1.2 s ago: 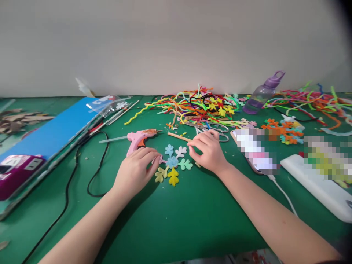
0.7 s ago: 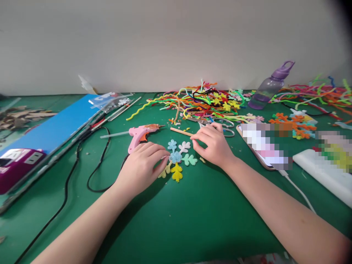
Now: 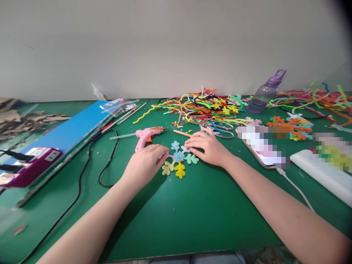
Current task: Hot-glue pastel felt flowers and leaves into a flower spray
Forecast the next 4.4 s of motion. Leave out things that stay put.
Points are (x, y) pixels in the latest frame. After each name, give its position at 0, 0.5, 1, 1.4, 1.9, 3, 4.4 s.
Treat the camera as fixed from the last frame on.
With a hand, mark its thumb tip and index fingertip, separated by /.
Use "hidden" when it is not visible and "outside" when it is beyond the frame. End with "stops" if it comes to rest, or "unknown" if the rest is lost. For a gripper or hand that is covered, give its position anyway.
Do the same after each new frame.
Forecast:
left hand: (167, 155)/(168, 154) (170, 160)/(169, 161) (166, 153)/(167, 150) (168, 155)/(169, 153) (171, 156)/(172, 156) (171, 157)/(172, 158) (154, 144)/(160, 141)
right hand: (191, 149)/(186, 149) (195, 148)/(190, 151) (194, 149)/(183, 151) (193, 151)/(181, 152) (193, 151)/(181, 151) (193, 150)/(181, 151) (222, 135)/(209, 135)

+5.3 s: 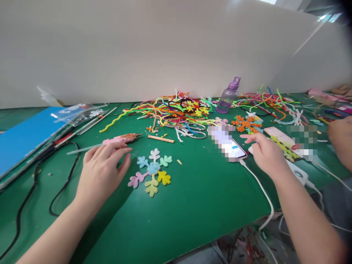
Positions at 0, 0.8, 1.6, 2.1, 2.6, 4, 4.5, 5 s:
right hand: (254, 145)/(247, 143) (242, 126)/(239, 124) (231, 132)/(227, 131) unknown

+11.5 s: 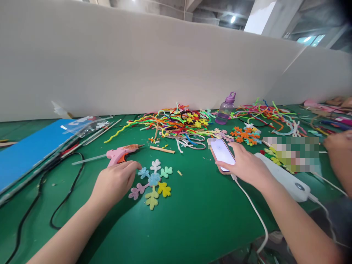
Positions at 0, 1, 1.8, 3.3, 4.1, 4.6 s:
short wooden stick: (162, 150) (162, 150) (163, 150) (156, 177) (156, 178) (154, 170)
smartphone with charging cable: (223, 155) (218, 149) (227, 157) stops
left hand: (133, 168)/(139, 169) (132, 168)/(139, 170) (131, 168)/(138, 170) (150, 180)/(144, 182) (149, 181)/(143, 186) (146, 174)/(144, 174)
right hand: (220, 160)/(229, 144) (207, 152)/(210, 137) (169, 153)/(169, 151) (161, 177)/(160, 178) (162, 179)/(163, 180) (161, 171)/(160, 172)

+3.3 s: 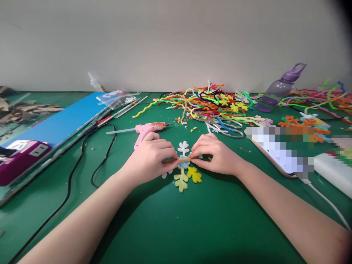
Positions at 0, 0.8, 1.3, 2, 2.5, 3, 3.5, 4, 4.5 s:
short wooden stick: (184, 159) (186, 161) (185, 152) (183, 154) (182, 157) (183, 162) (184, 162) (182, 164) (194, 125)
left hand: (182, 161)/(174, 162) (180, 162)/(173, 166) (179, 155)/(175, 153) (177, 156)/(172, 159) (176, 159)/(167, 164) (176, 163)/(171, 166) (175, 164)/(171, 169) (175, 165)/(170, 170) (177, 154)/(176, 153)
right hand: (193, 160)/(191, 161) (194, 163)/(195, 164) (195, 154)/(192, 155) (193, 153)/(193, 155) (192, 157)/(192, 159) (194, 161)/(198, 164) (194, 162)/(197, 164) (191, 164)/(193, 168) (207, 133)/(202, 132)

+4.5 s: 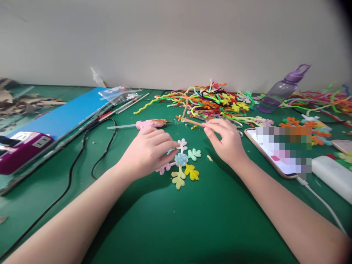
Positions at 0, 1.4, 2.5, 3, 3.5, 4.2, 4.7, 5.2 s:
left hand: (176, 150)/(175, 149) (176, 166)/(172, 156) (177, 154)/(169, 158) (175, 146)/(160, 156) (178, 157)/(180, 155) (179, 158)/(180, 156) (180, 156)/(179, 154) (173, 146)/(172, 147)
right hand: (206, 131)/(201, 130) (195, 151)/(200, 153) (197, 168)/(196, 160) (200, 163)/(196, 162) (201, 160)/(199, 162) (201, 161)/(199, 166) (215, 132)/(212, 133) (224, 127)/(218, 125)

